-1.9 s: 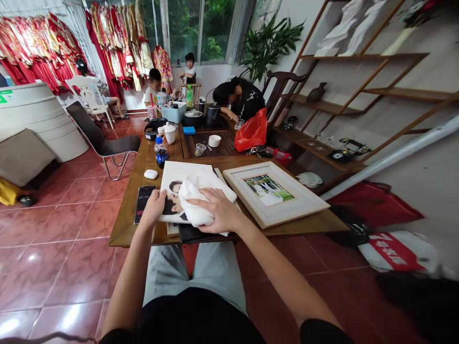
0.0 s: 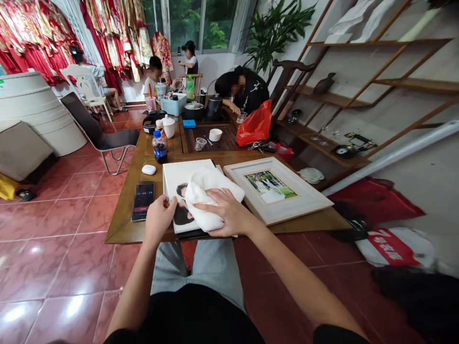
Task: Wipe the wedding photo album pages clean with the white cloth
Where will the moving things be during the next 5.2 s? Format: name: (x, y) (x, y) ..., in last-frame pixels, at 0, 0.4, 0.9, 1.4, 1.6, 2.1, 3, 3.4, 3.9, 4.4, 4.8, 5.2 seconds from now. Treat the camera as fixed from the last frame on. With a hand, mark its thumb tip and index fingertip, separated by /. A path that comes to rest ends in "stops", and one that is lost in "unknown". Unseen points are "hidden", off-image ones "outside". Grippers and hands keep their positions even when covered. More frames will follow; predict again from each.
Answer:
white cloth: (210, 197) (208, 198) (215, 198) (199, 212) (199, 213) (221, 205) (219, 201) (206, 203) (217, 200) (218, 200) (206, 203) (226, 198)
white wedding portrait page: (198, 194) (196, 193) (191, 190) (186, 191) stops
left hand: (175, 197)/(169, 210) (176, 177)/(174, 178) (192, 177)/(195, 169) (193, 179)/(195, 171) (193, 179)/(195, 171) (193, 178)/(194, 171) (191, 177)/(194, 171) (190, 177)/(194, 171) (187, 183)/(190, 179) (181, 201)/(187, 186) stops
right hand: (208, 232)/(194, 207) (205, 233)/(190, 207) (206, 230)/(197, 204) (178, 253)/(174, 219) (178, 254)/(174, 220) (201, 227)/(201, 206) (199, 220)/(198, 200) (188, 230)/(185, 205) (198, 222)/(196, 200) (197, 222)/(197, 199) (187, 233)/(182, 206) (210, 217)/(207, 197)

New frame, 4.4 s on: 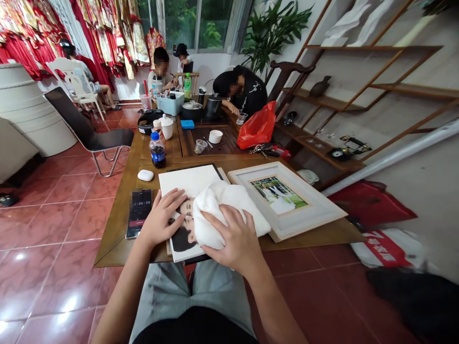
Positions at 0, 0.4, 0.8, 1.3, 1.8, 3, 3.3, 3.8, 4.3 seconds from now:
white cloth: (226, 214) (212, 217) (235, 212) (229, 216) (208, 235) (208, 176) (185, 180) (198, 178) (220, 206)
right hand: (202, 240)/(201, 212) (191, 254)/(185, 221) (217, 233)/(212, 210) (209, 243)/(205, 216) (188, 287)/(180, 245) (190, 187)/(189, 168) (169, 186)/(166, 173) (186, 192)/(181, 175) (210, 234)/(197, 208)

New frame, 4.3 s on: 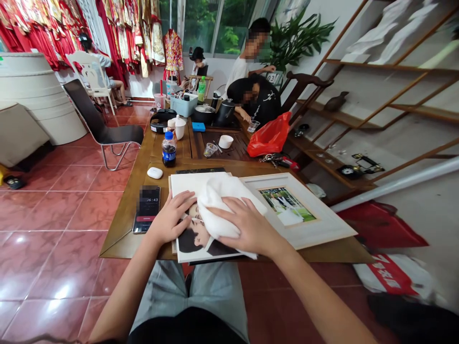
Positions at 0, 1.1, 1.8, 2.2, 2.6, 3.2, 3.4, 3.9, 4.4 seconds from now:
white cloth: (228, 209) (231, 193) (232, 215) (224, 190) (215, 180) (232, 219) (232, 210) (224, 181) (244, 223)
right hand: (216, 235)/(205, 209) (214, 205)/(213, 184) (218, 240)/(209, 211) (205, 204)/(203, 182) (199, 193)/(197, 174) (223, 249)/(209, 219) (219, 231)/(210, 205) (206, 190)/(205, 172) (229, 245)/(221, 216)

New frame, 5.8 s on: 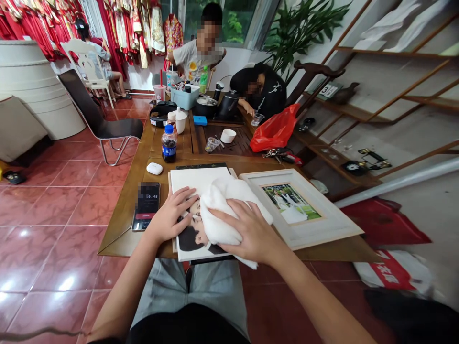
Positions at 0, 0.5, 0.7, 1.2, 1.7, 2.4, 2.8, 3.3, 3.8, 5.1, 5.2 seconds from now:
white cloth: (232, 214) (220, 178) (224, 188) (228, 219) (244, 219) (234, 229) (245, 233) (233, 241) (245, 213) (234, 214) (238, 222)
right hand: (218, 240)/(207, 210) (202, 190)/(200, 170) (206, 206)/(202, 183) (211, 251)/(201, 217) (225, 238)/(221, 210) (213, 261)/(205, 226) (224, 257)/(218, 225) (209, 279)/(203, 240) (224, 227)/(223, 202) (218, 236)/(211, 207) (223, 246)/(214, 216)

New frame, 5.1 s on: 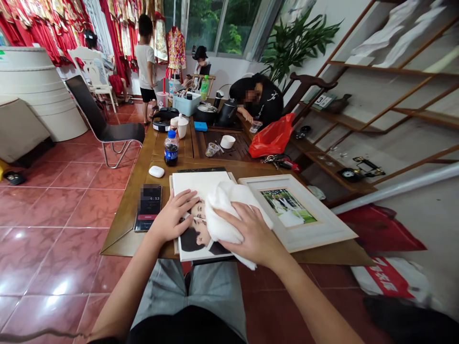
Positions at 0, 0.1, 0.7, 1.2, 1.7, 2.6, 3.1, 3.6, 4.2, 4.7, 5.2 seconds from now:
white cloth: (234, 216) (237, 224) (216, 234) (247, 234) (231, 189) (212, 178) (227, 203) (239, 215) (227, 178) (248, 223) (238, 205)
right hand: (218, 237)/(211, 209) (223, 247)/(214, 218) (196, 280)/(186, 238) (228, 260)/(221, 227) (210, 198)/(210, 179) (195, 187)/(193, 169) (212, 224)/(205, 199) (225, 241)/(217, 212) (208, 184)/(210, 168) (230, 243)/(226, 214) (220, 219)/(218, 196)

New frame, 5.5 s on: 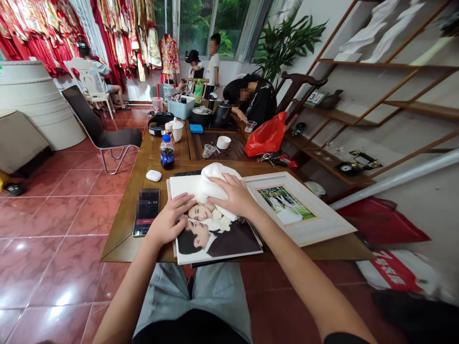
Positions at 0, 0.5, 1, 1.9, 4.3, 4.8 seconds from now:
white cloth: (225, 186) (240, 223) (244, 233) (245, 232) hidden (368, 279)
white wedding portrait page: (209, 214) (209, 214) (208, 215) (209, 214) (350, 220) (318, 219)
left hand: (186, 218)/(199, 202) (184, 218)/(199, 202) (180, 212)/(183, 196) (186, 211)/(178, 211) (325, 182)/(301, 178) (298, 186)/(286, 182)
right hand: (207, 197)/(207, 179) (225, 244)/(217, 217) (232, 257)/(220, 226) (230, 257)/(220, 225) unknown

